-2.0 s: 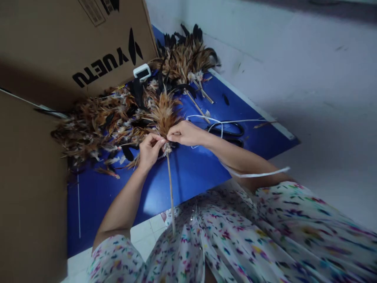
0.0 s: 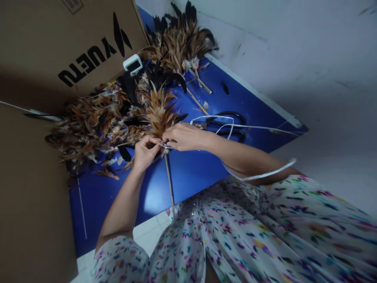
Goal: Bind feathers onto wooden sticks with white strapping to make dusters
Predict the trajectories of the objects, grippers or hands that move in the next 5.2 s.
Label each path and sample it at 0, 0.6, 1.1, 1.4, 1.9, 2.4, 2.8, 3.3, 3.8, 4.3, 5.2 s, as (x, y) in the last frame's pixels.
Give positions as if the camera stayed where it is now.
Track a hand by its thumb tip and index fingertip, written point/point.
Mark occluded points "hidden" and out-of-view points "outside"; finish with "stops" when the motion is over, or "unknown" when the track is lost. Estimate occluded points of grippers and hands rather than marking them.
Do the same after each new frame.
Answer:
left hand: (165, 143)/(159, 145) (161, 144)/(162, 146) (160, 147)/(163, 146) (159, 146)/(161, 146) (159, 145)/(161, 145) (161, 144)/(161, 145) (161, 144)/(161, 145) (159, 141)/(156, 143) (155, 141)/(156, 138) (159, 139)/(155, 141) (163, 142)/(160, 142)
right hand: (170, 141)/(166, 144) (167, 137)/(160, 139) (165, 139)/(159, 140) (163, 140)/(159, 141) (165, 138)/(160, 139) (166, 137)/(162, 139) (168, 137)/(166, 138) (173, 133)/(171, 134) (174, 132)/(171, 134) (174, 132)/(170, 135) (169, 140)/(166, 142)

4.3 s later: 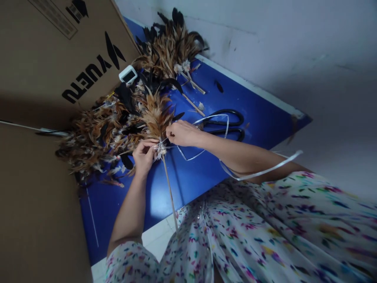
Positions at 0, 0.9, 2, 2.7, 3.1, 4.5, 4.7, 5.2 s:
long white strapping strip: (228, 123) (224, 124) (216, 127) (218, 126) (217, 126) stops
left hand: (157, 144)/(155, 147) (163, 147)/(160, 147) (162, 147)/(163, 146) (160, 146)/(156, 147) (162, 148)/(153, 147) (159, 147)/(160, 148) stops
right hand: (172, 137)/(168, 139) (167, 145)/(165, 147) (164, 142)/(159, 141) (162, 144)/(159, 146) stops

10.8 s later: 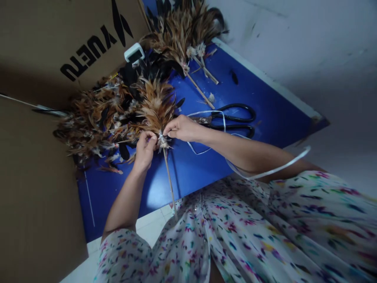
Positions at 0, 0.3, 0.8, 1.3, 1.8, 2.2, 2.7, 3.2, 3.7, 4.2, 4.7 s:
brown feather duster on a wooden stick: (157, 110) (157, 110) (133, 85) (118, 85) (93, 93) (70, 75) (58, 63) (71, 61) (80, 61) (98, 62) (107, 64)
long white strapping strip: (224, 120) (227, 121) (252, 126) (178, 184) stops
large black-handled scissors: (226, 120) (226, 120) (226, 120) (220, 122) (220, 117) (221, 125) (174, 128) (175, 126) (175, 125) (175, 124) (178, 126)
left hand: (158, 136)/(154, 137) (157, 134)/(155, 136) (144, 142)/(123, 130) (136, 131)/(132, 131) (109, 123)/(110, 127) (103, 112)/(106, 118) (100, 114)/(102, 121) (108, 116)/(109, 123) (112, 116)/(113, 122) (121, 118)/(121, 122) (125, 115)/(127, 123)
right hand: (170, 134)/(163, 135) (165, 135)/(157, 135) (164, 131)/(158, 132) (233, 126)/(225, 118) (236, 124)/(230, 108) (212, 136)/(208, 106) (178, 143)/(172, 116) (179, 140)/(173, 114) (178, 140)/(173, 113) (177, 138)/(171, 112) (178, 138)/(173, 116)

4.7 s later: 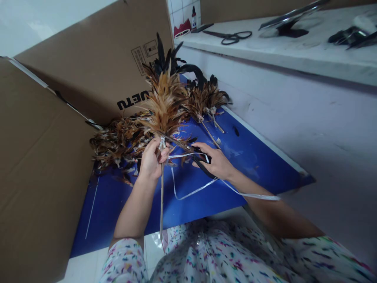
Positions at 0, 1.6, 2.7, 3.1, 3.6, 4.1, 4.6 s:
brown feather duster on a wooden stick: (164, 110) (140, 109) (120, 104) (113, 105) (105, 104) (107, 102) (105, 99)
long white strapping strip: (199, 189) (235, 174) (201, 187) (198, 179) (198, 168) (213, 125) (204, 141)
large black-handled scissors: (194, 154) (224, 156) stops
left hand: (162, 137)/(161, 143) (146, 131)/(143, 132) (127, 134)/(123, 132) (125, 135)/(117, 132) (121, 135)/(109, 131) (124, 134)/(111, 132) (125, 135)/(109, 131)
right hand: (192, 163)/(191, 146) (265, 197)/(274, 192) (200, 183)/(202, 173) (205, 183)/(207, 183) (205, 168)/(206, 167) (223, 125)/(227, 128) (202, 146)/(201, 163)

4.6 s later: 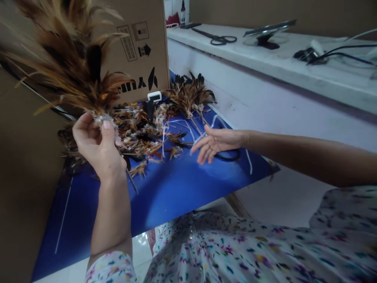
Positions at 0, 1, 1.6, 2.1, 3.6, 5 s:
brown feather duster on a wooden stick: (87, 75) (161, 98) (103, 114) (97, 122) (136, 126) (131, 122)
left hand: (113, 123)/(91, 118) (166, 138)/(164, 133) (124, 137)/(130, 139) (114, 142)/(123, 144) (148, 148)/(145, 151) (143, 147)/(142, 153)
right hand: (195, 139)/(193, 157) (167, 177)/(169, 176) (168, 161)/(164, 162) (154, 152)/(151, 153) (147, 141)/(149, 142) (158, 134)/(156, 134)

